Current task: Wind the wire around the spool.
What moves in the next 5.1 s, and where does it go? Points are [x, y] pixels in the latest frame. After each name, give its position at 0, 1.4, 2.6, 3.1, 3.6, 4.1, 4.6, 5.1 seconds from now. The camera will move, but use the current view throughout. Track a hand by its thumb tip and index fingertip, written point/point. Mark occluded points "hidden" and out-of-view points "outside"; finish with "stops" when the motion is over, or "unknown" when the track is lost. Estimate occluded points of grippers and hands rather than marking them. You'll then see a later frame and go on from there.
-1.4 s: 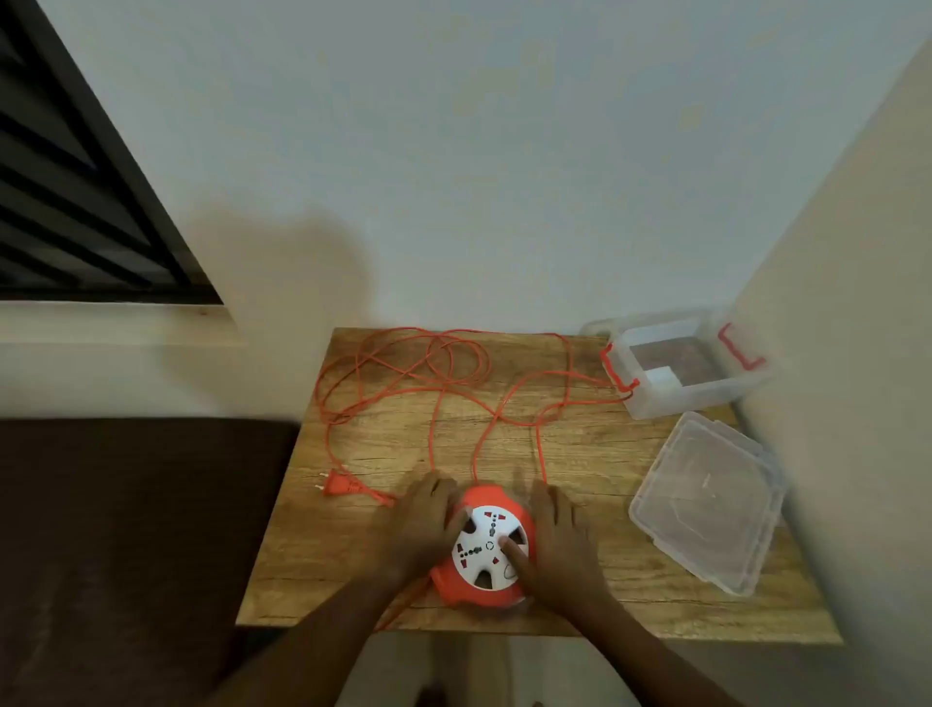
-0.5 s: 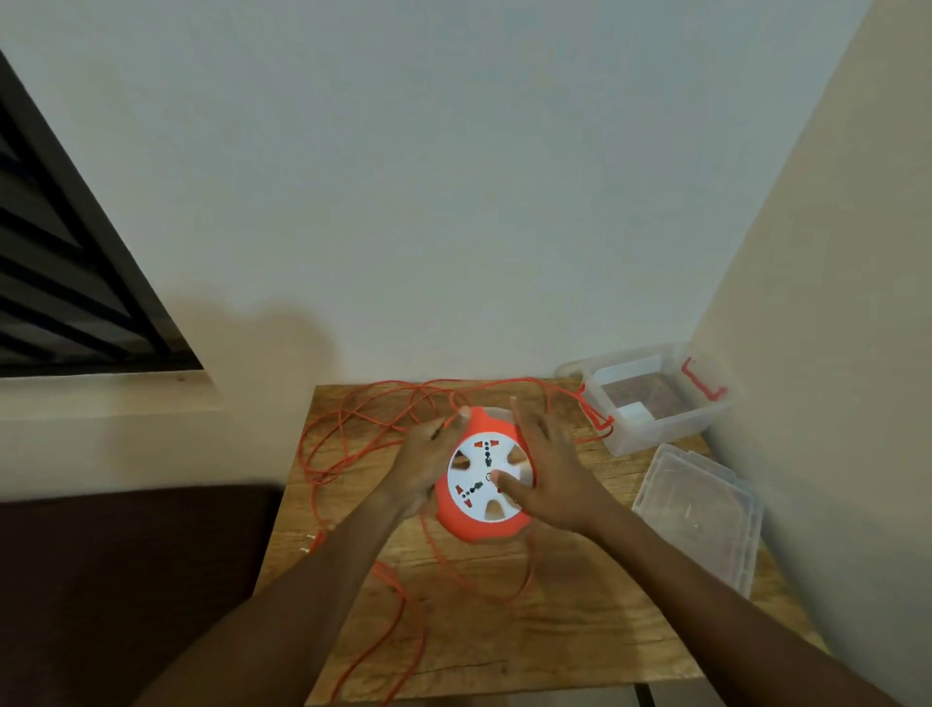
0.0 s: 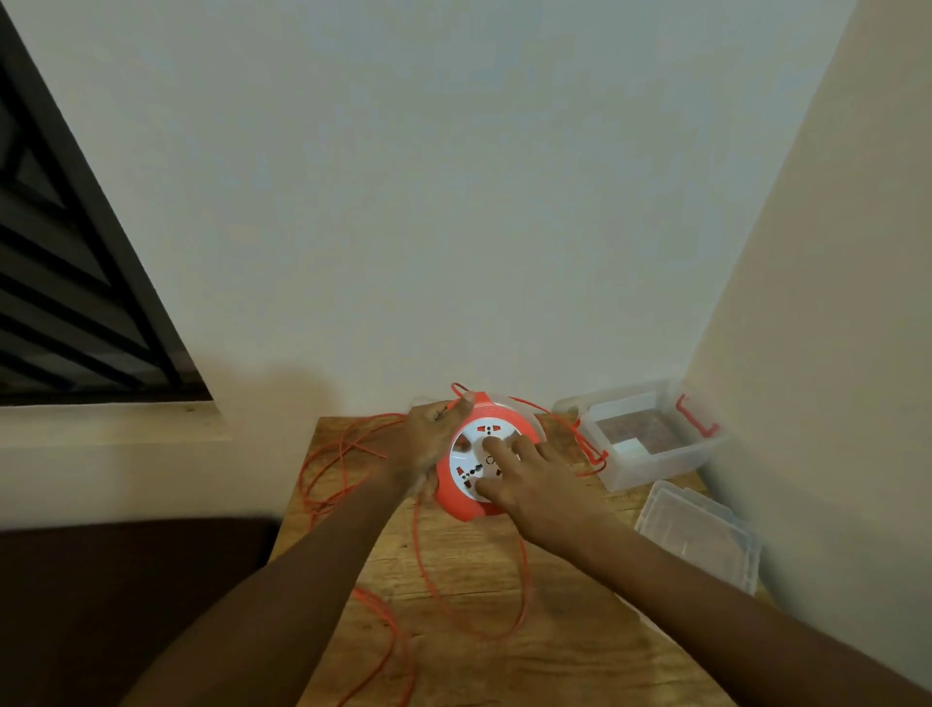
orange and white extension reel with cord: [488, 459] [509, 437] [505, 380] [499, 385] [475, 391] [479, 376] [463, 381] [464, 386]
left hand: [473, 394]/[480, 424] [481, 372]/[486, 400] [484, 330]/[495, 324] [481, 329]/[491, 335] [467, 327]/[476, 335] [460, 321]/[468, 328] [441, 326]/[450, 338] [446, 326]/[454, 333]
right hand: [512, 499]/[480, 479] [536, 496]/[507, 477] [486, 395]/[487, 342] [495, 418]/[485, 370] [508, 423]/[467, 412] [476, 395]/[448, 348] [474, 413]/[460, 388] [473, 410]/[430, 382]

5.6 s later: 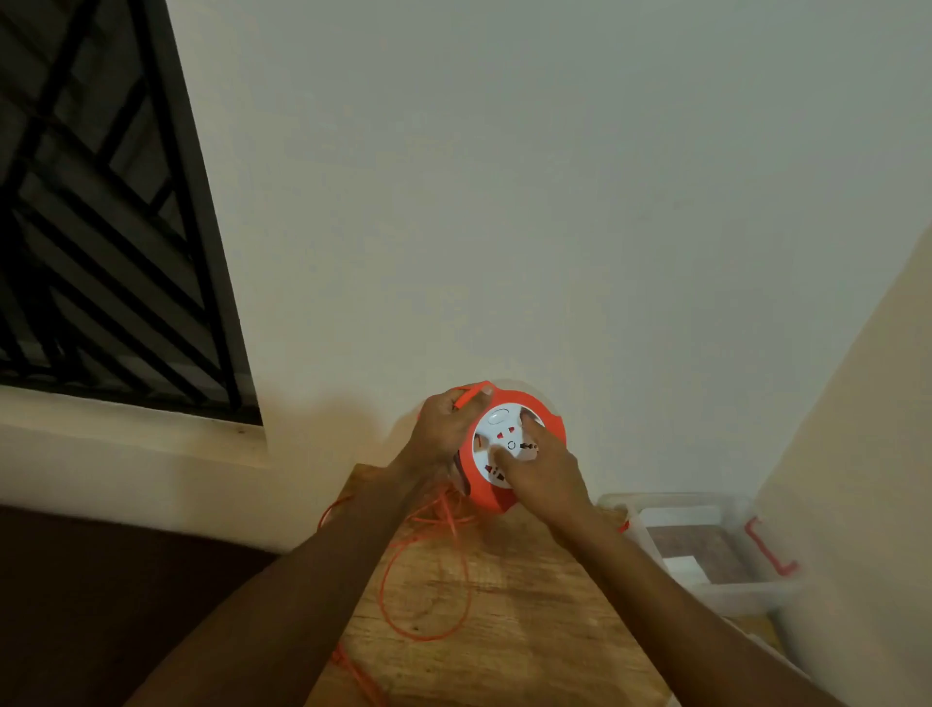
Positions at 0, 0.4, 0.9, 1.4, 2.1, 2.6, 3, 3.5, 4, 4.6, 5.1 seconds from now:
left hand: [487, 388]/[497, 396] [482, 387]/[493, 397] [484, 388]/[493, 393] [476, 383]/[486, 392] [498, 384]/[509, 386] [496, 390]/[501, 392] [502, 384]/[509, 385] [506, 382]/[512, 384] [510, 389]/[515, 388] [494, 377]/[505, 380] [508, 383]/[518, 384]
right hand: [494, 444]/[523, 410] [525, 496]/[480, 468] [504, 476]/[467, 426] [483, 469]/[519, 418] [522, 504]/[491, 472] [506, 497]/[469, 465] [510, 480]/[487, 414] [538, 499]/[498, 471] [512, 482]/[480, 425] [535, 488]/[507, 456] [527, 482]/[477, 437]

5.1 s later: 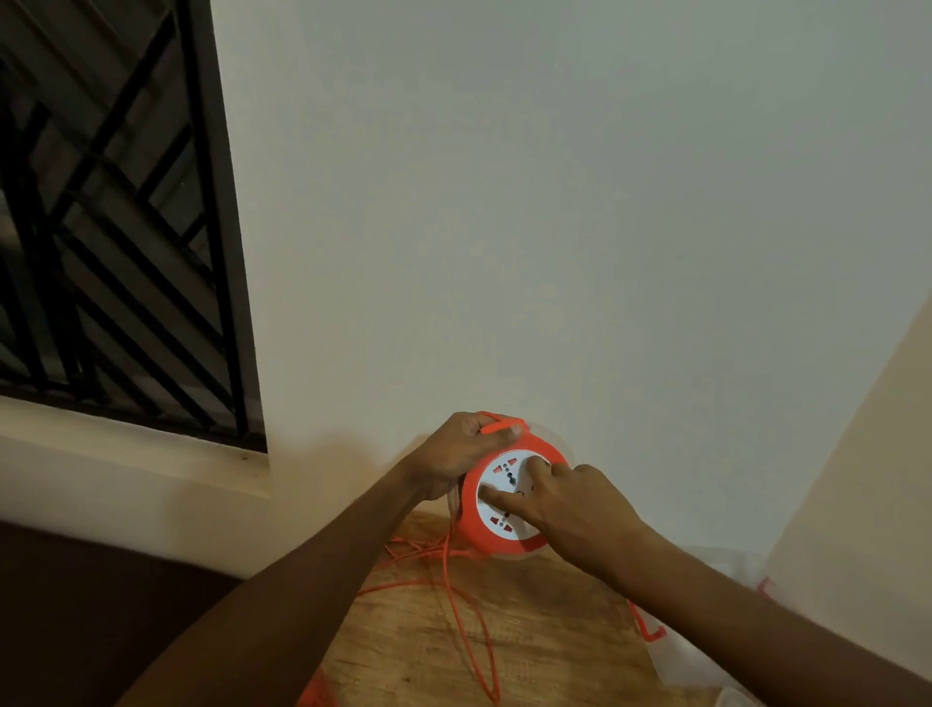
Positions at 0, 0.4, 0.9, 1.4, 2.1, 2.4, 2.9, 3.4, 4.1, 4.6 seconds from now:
orange and white extension reel with cord: [514, 491] [523, 477] [527, 477] [529, 496] [539, 464] [533, 471] [528, 490] [531, 477] [512, 479] [495, 508]
left hand: [515, 425]/[524, 426] [511, 414]/[519, 420] [513, 412]/[525, 416] [532, 428]/[535, 432] [522, 400]/[526, 399] [517, 405]/[523, 405] [522, 421]/[528, 422] [514, 415]/[518, 413] [488, 414]/[496, 420] [483, 437]/[496, 445]
right hand: [530, 528]/[482, 478] [503, 494]/[532, 435] [570, 530]/[529, 497] [570, 545]/[536, 531] [514, 466]/[536, 412] [553, 516]/[534, 469] [547, 523]/[492, 483] [509, 495]/[519, 432] [534, 525]/[508, 496] [532, 553]/[504, 539]

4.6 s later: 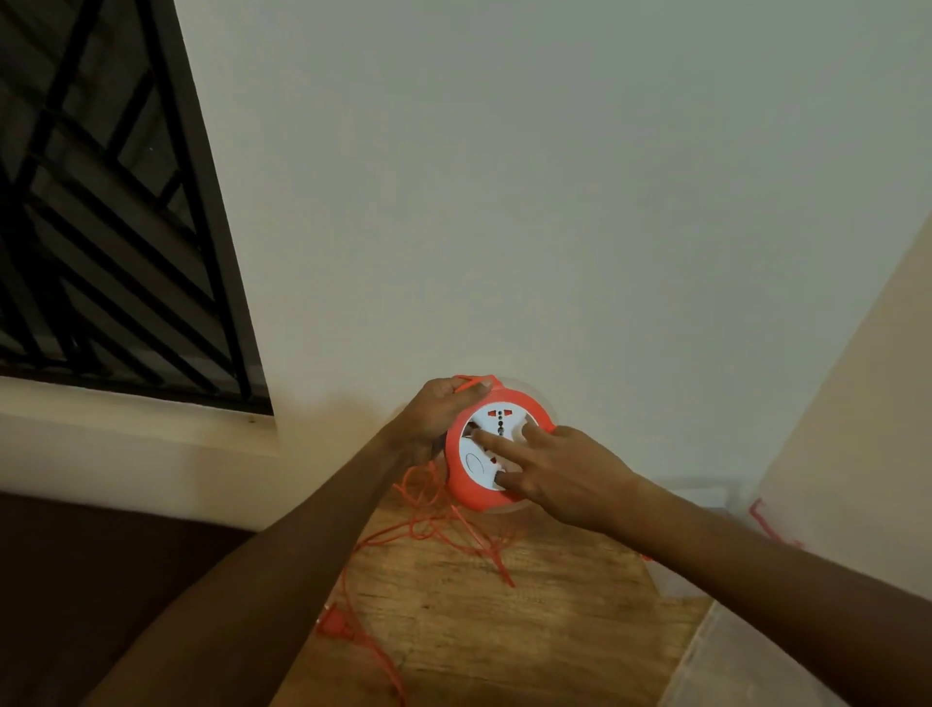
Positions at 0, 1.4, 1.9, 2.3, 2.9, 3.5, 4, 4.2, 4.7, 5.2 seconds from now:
right hand: [536, 484]/[509, 474] [531, 488]/[481, 454] [513, 477]/[484, 417] [494, 455]/[527, 412] [523, 498]/[493, 487] [518, 478]/[476, 456] [483, 485]/[493, 415] [526, 494]/[503, 462] [508, 485]/[462, 461] [493, 426]/[506, 390]

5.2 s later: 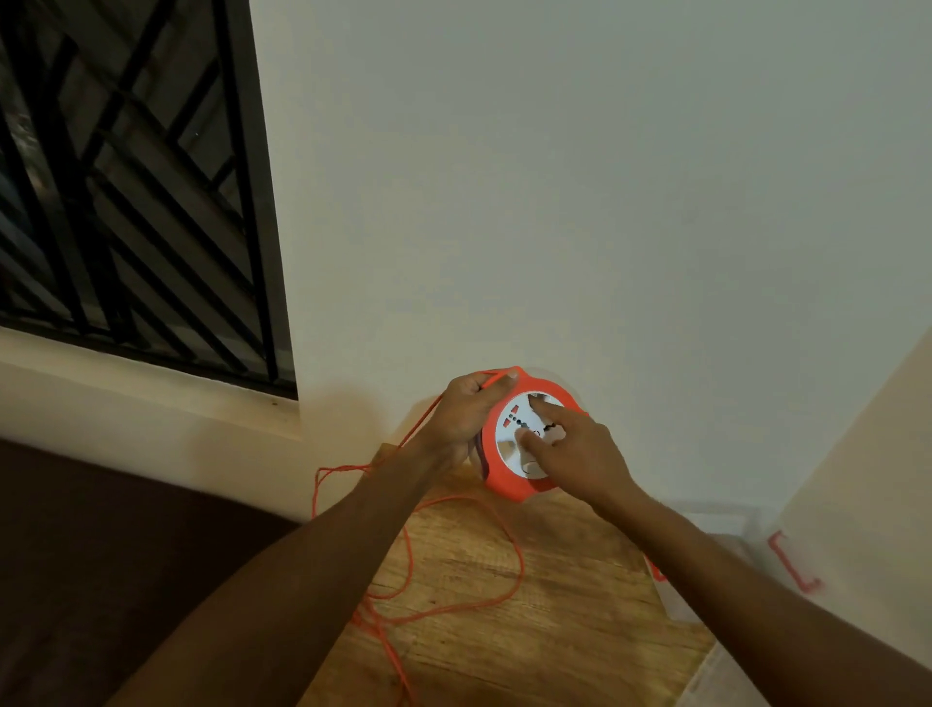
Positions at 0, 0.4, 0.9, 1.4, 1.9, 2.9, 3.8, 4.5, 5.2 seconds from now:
orange and white extension reel with cord: [532, 434] [526, 448] [532, 465] [532, 474] [539, 444] [544, 443] [534, 435] [520, 452] [526, 461]
left hand: [510, 374]/[522, 381] [512, 386]/[522, 397] [530, 395]/[539, 408] [539, 409]/[546, 417] [532, 378]/[539, 381] [535, 375]/[542, 383] [523, 367]/[527, 371] [515, 386]/[526, 395] [535, 393]/[538, 402]
right hand: [520, 429]/[534, 395] [550, 474]/[535, 447] [588, 519]/[551, 489] [564, 519]/[528, 496] [551, 478]/[506, 442] [582, 500]/[547, 484] [525, 453]/[522, 395] [561, 497]/[524, 472] [570, 503]/[511, 477]

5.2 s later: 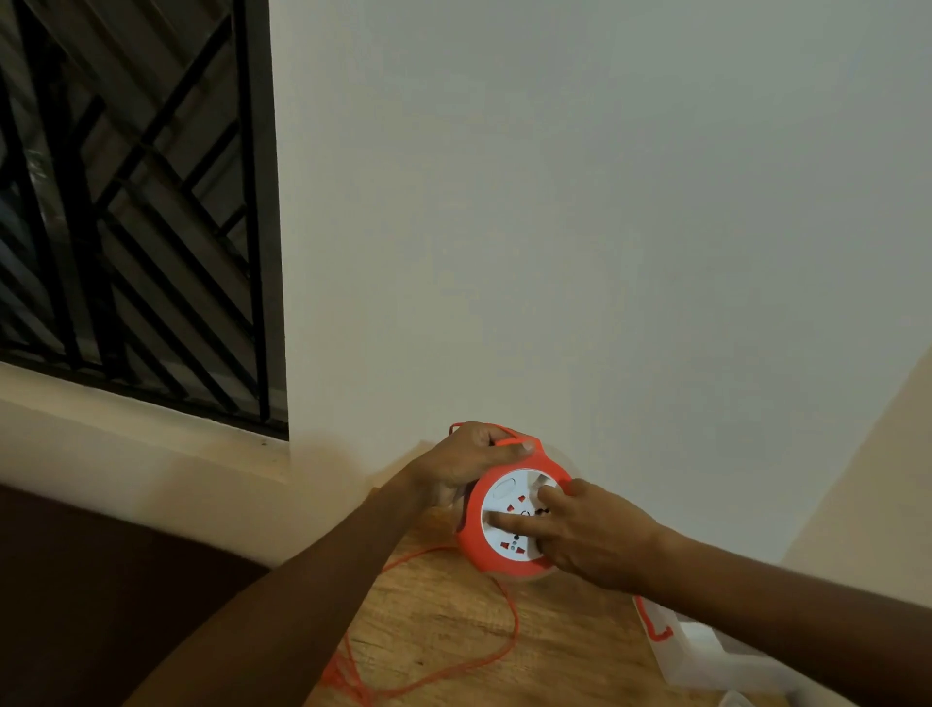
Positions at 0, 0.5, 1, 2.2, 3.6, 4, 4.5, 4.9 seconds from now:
orange and white extension reel with cord: [520, 512] [517, 506] [521, 504] [511, 542] [522, 547] [525, 540] [532, 502] [528, 519]
left hand: [529, 443]/[533, 451] [528, 438]/[532, 444] [508, 438]/[518, 446] [498, 470]/[512, 487] [517, 474]/[527, 492] [522, 471]/[528, 485] [512, 437]/[523, 444] [519, 450]/[531, 462]
right hand: [565, 557]/[505, 528] [547, 542]/[488, 509] [527, 529]/[512, 460] [534, 611]/[490, 546] [557, 597]/[534, 580] [535, 574]/[494, 543] [517, 511]/[529, 463] [559, 583]/[527, 546]

